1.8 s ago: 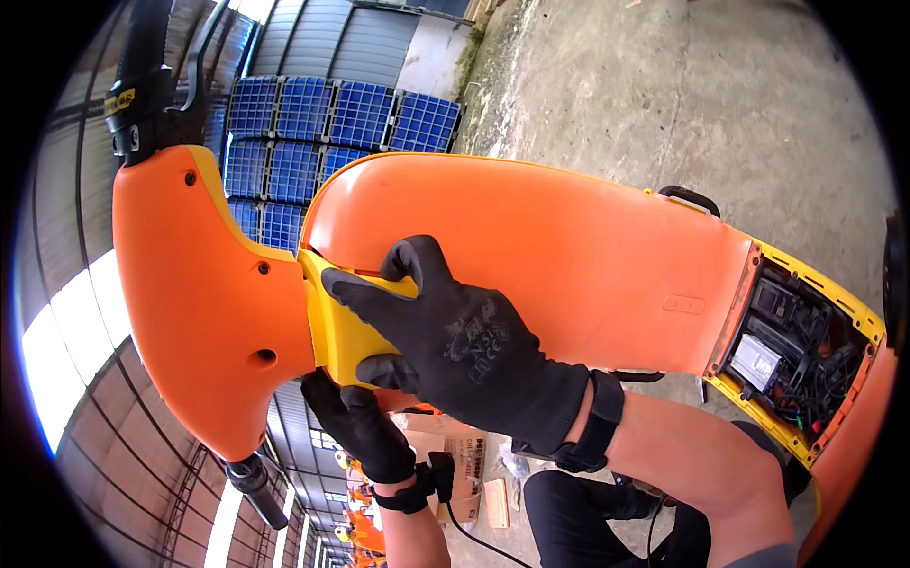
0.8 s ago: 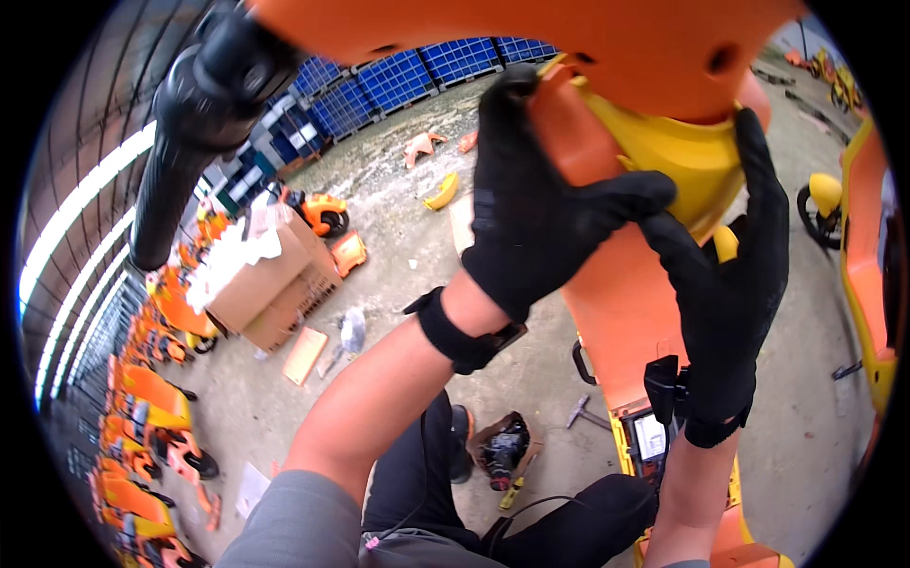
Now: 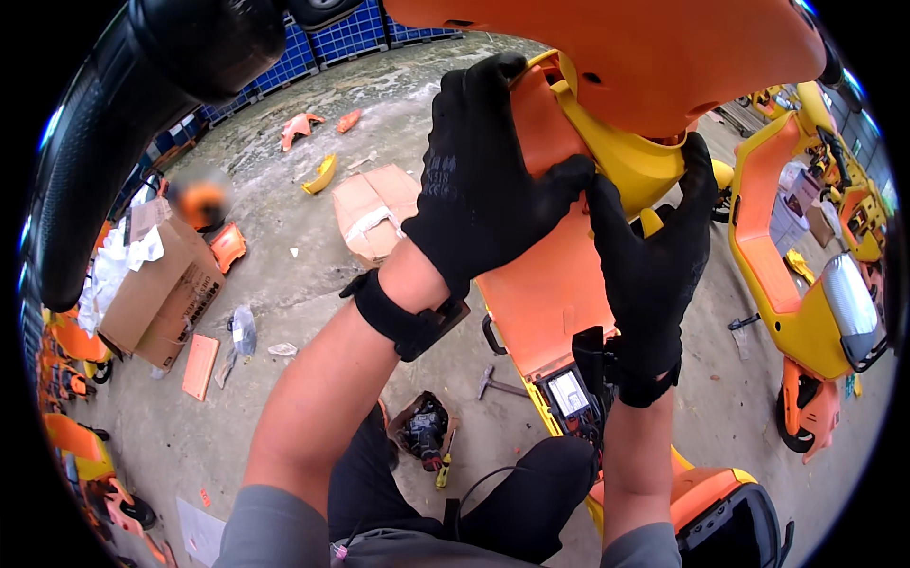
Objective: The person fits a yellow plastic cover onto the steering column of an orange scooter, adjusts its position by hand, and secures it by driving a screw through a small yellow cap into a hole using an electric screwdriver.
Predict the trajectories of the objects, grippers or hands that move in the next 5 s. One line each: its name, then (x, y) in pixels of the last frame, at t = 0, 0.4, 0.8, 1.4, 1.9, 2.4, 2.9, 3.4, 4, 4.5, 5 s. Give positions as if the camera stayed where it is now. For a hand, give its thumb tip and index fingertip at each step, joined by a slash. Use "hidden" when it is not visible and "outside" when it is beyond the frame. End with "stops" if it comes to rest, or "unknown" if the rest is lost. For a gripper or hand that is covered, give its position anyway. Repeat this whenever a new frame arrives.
small yellow plastic cap: (650, 222) (651, 217) (654, 216) (657, 217) (658, 213) (662, 216) (662, 218) (656, 217) (657, 217) (670, 223) (673, 214)
left hand: (566, 168)/(528, 73) (573, 162)/(529, 69) (578, 134)/(531, 75) (579, 104)/(550, 75) (584, 109)/(560, 79) (587, 106)/(560, 88) (589, 102)/(561, 85) (589, 132)/(567, 65) (591, 129)/(556, 74) (588, 130)/(553, 80) (587, 132)/(551, 83)
right hand: (607, 183)/(688, 135) (601, 181)/(683, 136) (598, 176)/(692, 136) (598, 181)/(696, 138) (601, 182)/(694, 132) (610, 179)/(695, 127) (606, 176)/(702, 138) (601, 175)/(697, 151) (609, 180)/(697, 144) (617, 183)/(707, 146) (628, 182)/(693, 135)

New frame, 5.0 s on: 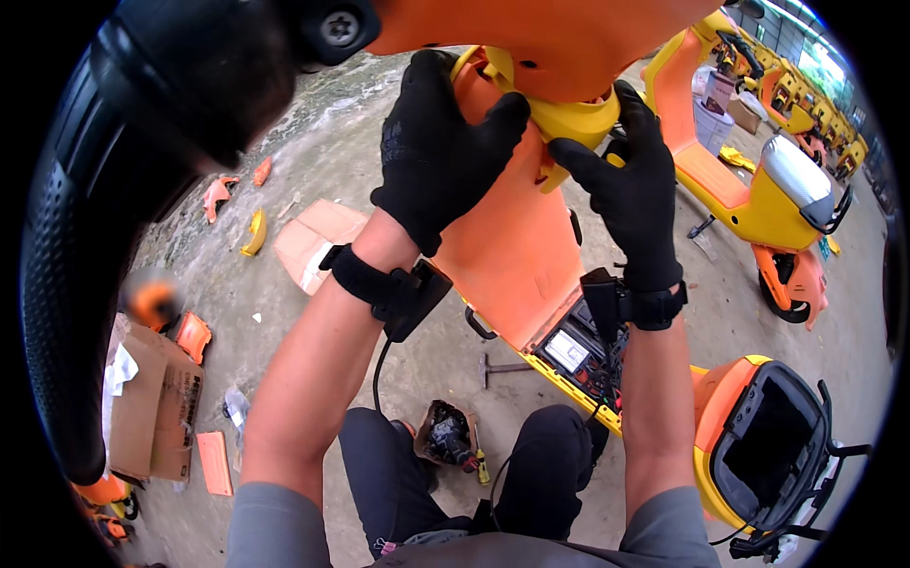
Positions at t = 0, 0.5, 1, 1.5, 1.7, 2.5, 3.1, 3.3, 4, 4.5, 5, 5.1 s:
yellow plastic column cover: (576, 124) (567, 128) (572, 130) (567, 126) (570, 128) (566, 128) (566, 128) (562, 120) (555, 132) (557, 133) (549, 177) (547, 175)
small yellow plastic cap: (613, 160) (614, 169) (597, 183) (595, 179) (599, 180) hidden hidden hidden hidden (618, 139) (607, 156) (605, 157)
left hand: (515, 113)/(467, 77) (515, 109)/(470, 80) (511, 106)/(470, 78) (512, 107)/(472, 78) (510, 103)/(471, 78) (470, 102)/(447, 72) (431, 109)/(402, 57) (439, 103)/(424, 54) (492, 110)/(466, 81) (496, 75)/(491, 82) (506, 80)/(491, 90) (503, 70)/(490, 84)
right hand: (563, 145)/(609, 85) (569, 156)/(608, 89) (545, 183)/(623, 98) (537, 178)/(623, 102) (540, 172)/(624, 95) (623, 111)/(615, 120) (759, 156)/(742, 164) (704, 111)/(674, 130) (610, 100)/(608, 83) (579, 119)/(610, 85) (558, 134)/(607, 81) (558, 134)/(605, 82)

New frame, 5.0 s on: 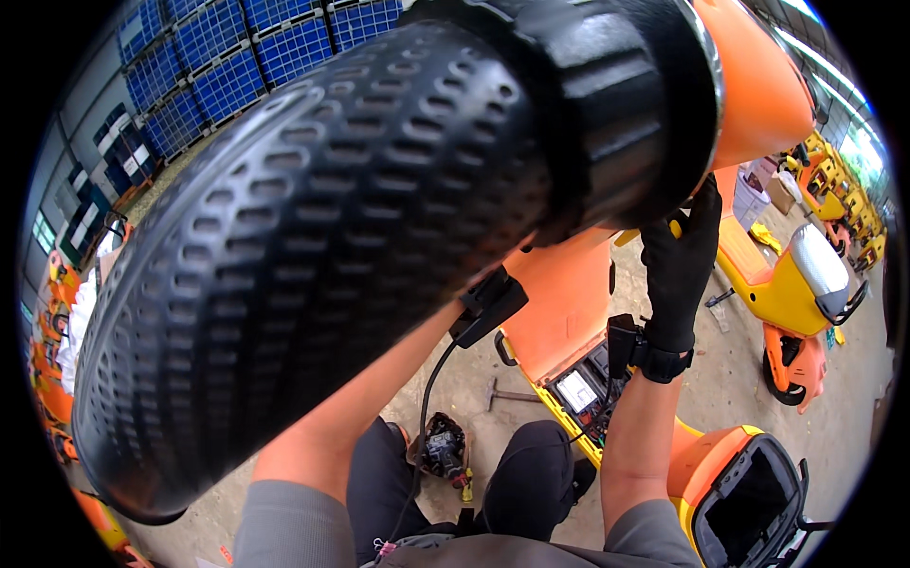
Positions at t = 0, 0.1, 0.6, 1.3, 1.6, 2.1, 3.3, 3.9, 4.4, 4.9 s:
yellow plastic column cover: (627, 236) (626, 233) (635, 183) (659, 179) (668, 189) (668, 189) (643, 203) (645, 193) stops
small yellow plastic cap: (675, 227) (674, 228) (659, 219) hidden hidden hidden (671, 238) (667, 237) (656, 245) (640, 250)
left hand: (615, 141)/(594, 143) (616, 131)/(595, 137) (540, 117)/(551, 103) (460, 107)/(446, 77) (463, 148)/(454, 97) (420, 167)/(399, 113) (487, 167)/(503, 140) (575, 145)/(577, 134) (594, 145)/(573, 123) (592, 144)/(570, 131)
right hand: (640, 198)/(690, 160) (641, 198)/(688, 161) (630, 191)/(680, 155) (642, 214)/(665, 168) (669, 194)/(688, 154) (634, 76)/(625, 65) (628, 229)/(650, 221) (633, 218)/(652, 230) (613, 239)/(634, 236) (606, 229)/(625, 232)

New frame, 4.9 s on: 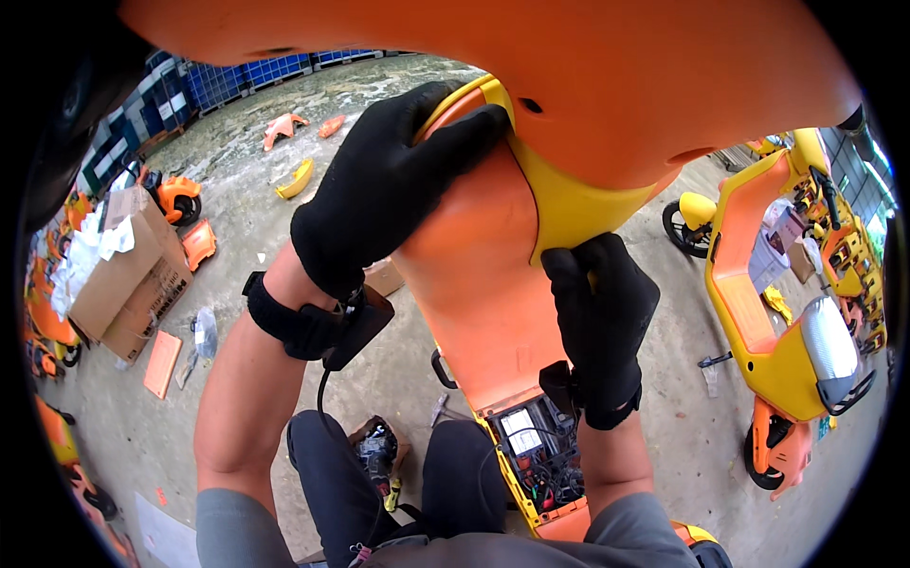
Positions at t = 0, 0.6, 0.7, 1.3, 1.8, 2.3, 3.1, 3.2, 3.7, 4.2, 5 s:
yellow plastic column cover: (577, 207) (538, 201) (540, 191) (590, 178) (591, 215) (605, 207) (590, 192) (601, 208) stops
small yellow plastic cap: (592, 290) (574, 292) (581, 287) (609, 268) (637, 248) (641, 241) hidden hidden hidden hidden hidden
left hand: (495, 125)/(490, 115) (396, 117)/(416, 90) (383, 129)/(407, 92) (338, 88)/(340, 55) (397, 123)/(418, 101) (382, 120)/(404, 90) (314, 125)/(300, 63) (309, 131)/(305, 68) (380, 164)/(378, 122) (370, 284)/(369, 239) (521, 172)/(489, 138)
right hand: (542, 253)/(568, 262) (554, 261)/(557, 268) (561, 246)/(565, 257) (579, 208)/(592, 218) (605, 205)/(620, 222) (616, 197)/(634, 191) (555, 268)/(603, 216) (608, 249)/(639, 209) (625, 101)/(608, 63) (675, 135)/(659, 104) (628, 159)/(605, 120)

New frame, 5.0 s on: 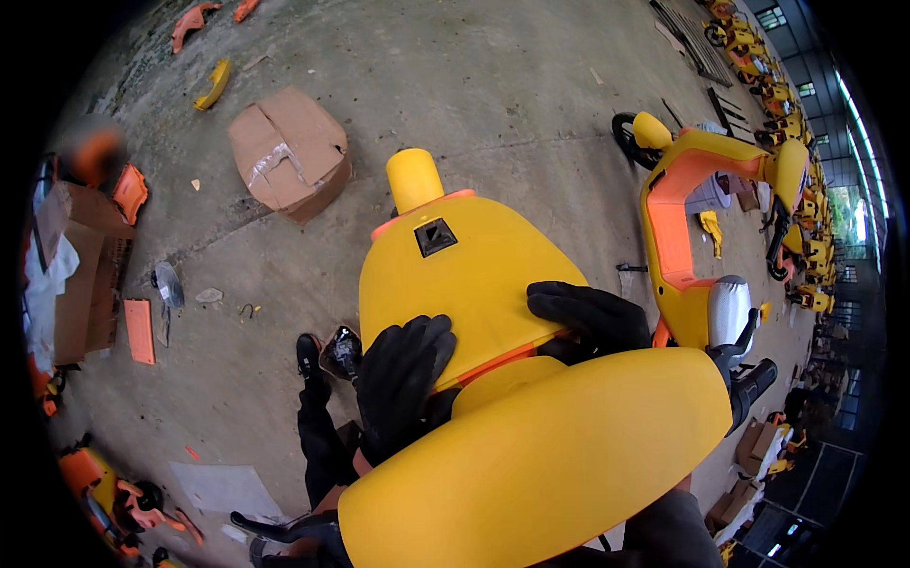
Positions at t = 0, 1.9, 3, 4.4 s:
small yellow plastic cap: hidden (502, 363) (477, 327) (364, 415)
left hand: (464, 383)/(444, 338) (341, 329)/(346, 307) (360, 333)/(371, 328) (363, 415)/(366, 411)
right hand: (542, 350)/(543, 300) (496, 347)/(517, 325) (449, 323)/(508, 304) (366, 417)/(367, 408)

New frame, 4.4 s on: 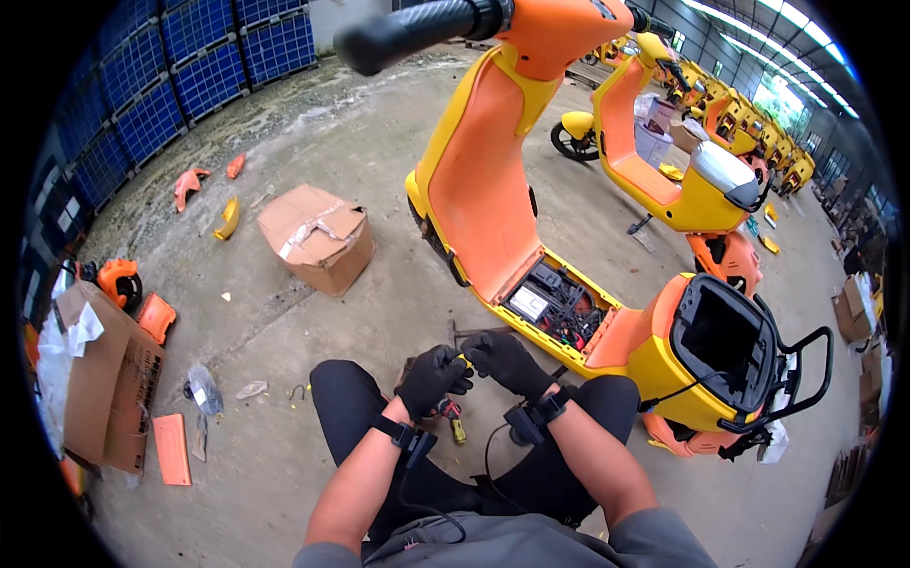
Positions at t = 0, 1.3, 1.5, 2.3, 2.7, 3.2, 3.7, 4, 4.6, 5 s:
small yellow plastic cap: (465, 362) (368, 291) (354, 279) (349, 300) (359, 302) (368, 308) stops
cordless electric screwdriver: (446, 406) (446, 406) (446, 406) (426, 377) (475, 383) (474, 401) (467, 397) (466, 396) (402, 354) (402, 354)
left hand: (463, 360)/(465, 362) (361, 288)/(371, 288) (346, 281)/(354, 271) (338, 287)/(346, 279) (352, 294)/(359, 292) (360, 302)/(371, 306) (363, 315)/(373, 313) (364, 310)/(375, 308) stops
right hand: (468, 353)/(466, 352) (465, 382)/(468, 386) (456, 401)/(460, 397) (448, 406)/(451, 389) (483, 401)/(490, 407) (481, 428)/(489, 434) (482, 431)/(486, 438) (491, 430)/(494, 431) (445, 384)/(447, 386) (434, 409)/(435, 409)

